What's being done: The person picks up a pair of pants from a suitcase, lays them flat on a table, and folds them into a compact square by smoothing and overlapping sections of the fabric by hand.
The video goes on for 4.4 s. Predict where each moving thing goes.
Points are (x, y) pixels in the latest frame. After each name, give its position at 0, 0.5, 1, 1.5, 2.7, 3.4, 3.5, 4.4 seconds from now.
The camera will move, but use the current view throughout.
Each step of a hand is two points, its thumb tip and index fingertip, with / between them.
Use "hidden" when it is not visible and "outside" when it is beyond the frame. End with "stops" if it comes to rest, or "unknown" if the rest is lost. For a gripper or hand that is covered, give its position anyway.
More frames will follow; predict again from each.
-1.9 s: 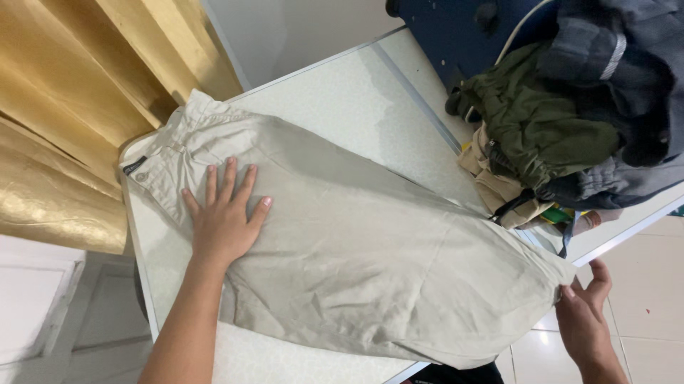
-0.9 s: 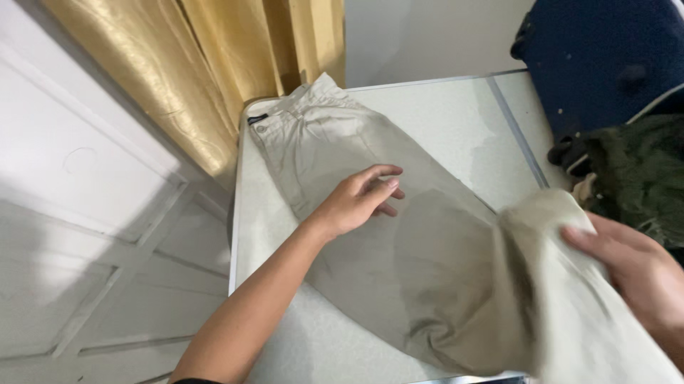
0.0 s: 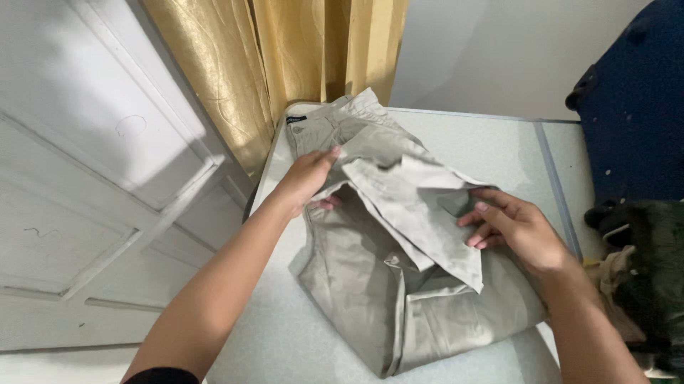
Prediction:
light beige pants: (406, 243) (401, 232) (392, 228) (382, 226) (382, 225) (385, 233) (383, 231) (405, 217)
left hand: (339, 155)/(340, 161) (336, 170)/(304, 154) (347, 185)/(328, 188) (305, 192)/(286, 182) (303, 125)/(281, 105) (297, 131)/(281, 104) (298, 131)/(281, 105) (347, 197)/(335, 177)
right hand: (481, 207)/(470, 198) (447, 200)/(452, 176) (422, 147)/(435, 128) (391, 151)/(391, 134) (394, 161)/(409, 149) (437, 179)/(444, 187) (444, 180)/(449, 189) (502, 273)/(496, 249)

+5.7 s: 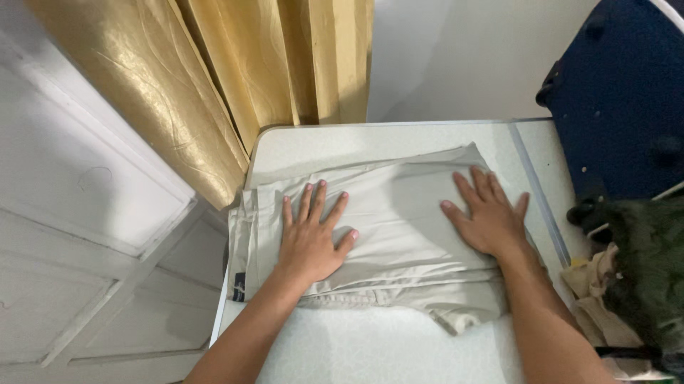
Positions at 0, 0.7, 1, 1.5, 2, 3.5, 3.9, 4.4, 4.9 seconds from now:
left hand: (354, 234)/(344, 194) (353, 241)/(345, 201) (352, 240)/(340, 200) (353, 240)/(333, 197) (329, 230)/(308, 192) (338, 178)/(330, 172) (336, 176)/(328, 165) (410, 282)/(422, 222) (409, 287)/(413, 209)
right hand: (437, 207)/(452, 176) (447, 206)/(466, 179) (369, 244)/(359, 210) (438, 181)/(460, 150) (423, 193)/(435, 162) (479, 230)/(494, 201) (462, 295)/(461, 272) (470, 288)/(469, 248) (472, 270)/(475, 230)

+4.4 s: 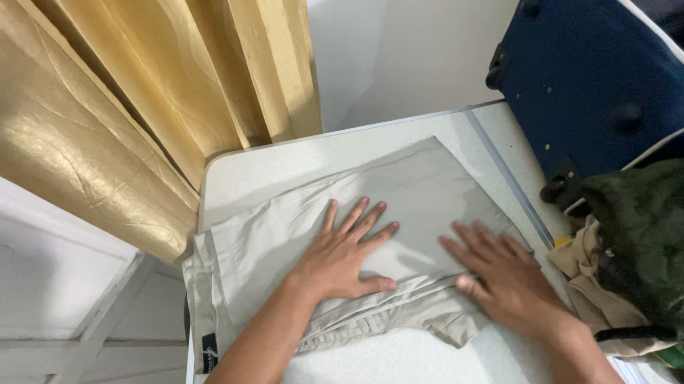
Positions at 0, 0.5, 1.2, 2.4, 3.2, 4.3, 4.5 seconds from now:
left hand: (395, 292)/(394, 226) (395, 297)/(383, 214) (356, 232)/(340, 188) (349, 216)/(330, 180) (343, 212)/(329, 184) stops
right hand: (455, 284)/(445, 243) (454, 266)/(447, 223) (422, 197)/(434, 165) (398, 205)/(401, 166) (400, 205)/(401, 180) (382, 233)/(373, 206) (430, 187)/(438, 164)

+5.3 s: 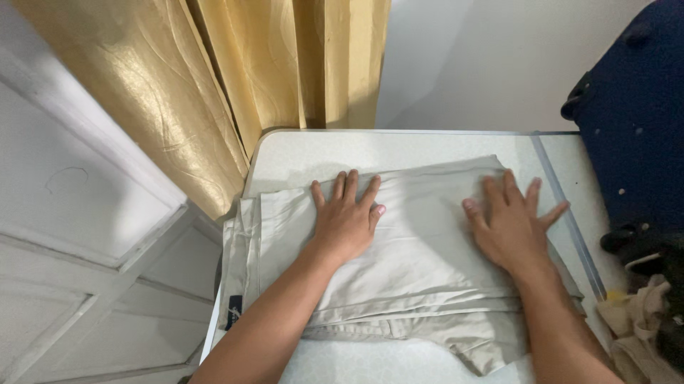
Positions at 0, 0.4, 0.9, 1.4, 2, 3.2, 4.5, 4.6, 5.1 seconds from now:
right hand: (462, 208)/(476, 180) (444, 220)/(440, 193) (409, 261)/(393, 228) (406, 252)/(400, 208) (420, 237)/(421, 194) (446, 218)/(460, 177) (410, 255)/(402, 217) (407, 260)/(396, 225) (411, 252)/(403, 216)

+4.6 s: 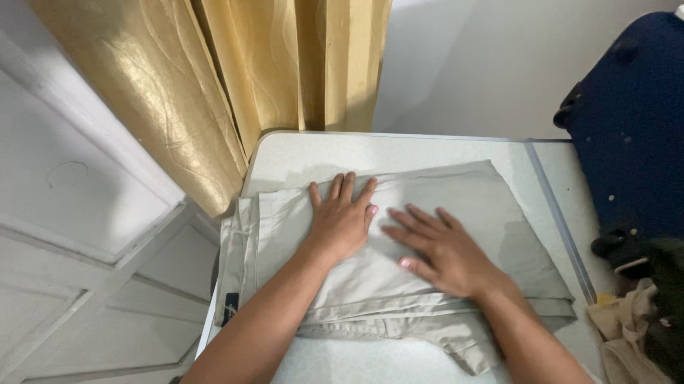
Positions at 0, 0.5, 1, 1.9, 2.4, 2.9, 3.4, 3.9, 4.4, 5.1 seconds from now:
left hand: (373, 208)/(372, 180) (376, 207)/(374, 179) (375, 207)/(373, 180) (373, 209)/(373, 180) (374, 208)/(372, 177) (377, 207)/(369, 174) (373, 207)/(368, 176) (377, 209)/(364, 175) (343, 177)/(308, 150) (336, 243)/(320, 200)
right hand: (403, 262)/(393, 227) (407, 254)/(400, 218) (437, 231)/(441, 196) (444, 221)/(452, 189) (414, 243)/(409, 207) (398, 237)/(387, 200) (413, 219)/(411, 179) (438, 203)/(442, 179) (453, 195)/(469, 168) (454, 199)/(470, 171)

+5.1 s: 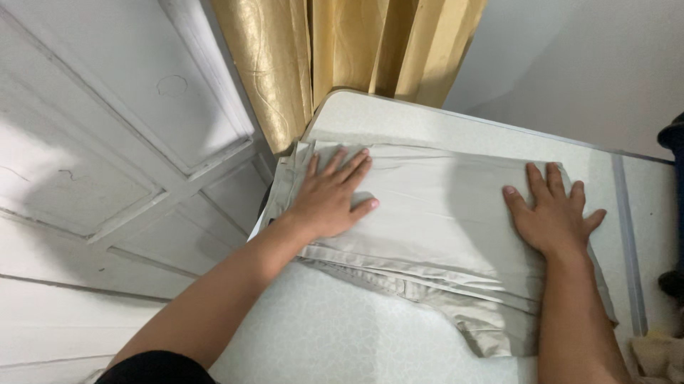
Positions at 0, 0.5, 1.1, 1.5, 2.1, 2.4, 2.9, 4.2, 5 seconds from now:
left hand: (374, 201)/(369, 159) (429, 217)/(429, 178) (343, 232)/(349, 193) (341, 226)/(346, 187) stops
right hand: (506, 191)/(533, 167) (509, 192)/(536, 167) (511, 193)/(539, 169) (360, 248)/(364, 203) (551, 255)/(577, 229) (415, 274)/(435, 219) (542, 315)/(585, 281) (362, 217)/(371, 175) (463, 176)/(499, 147)

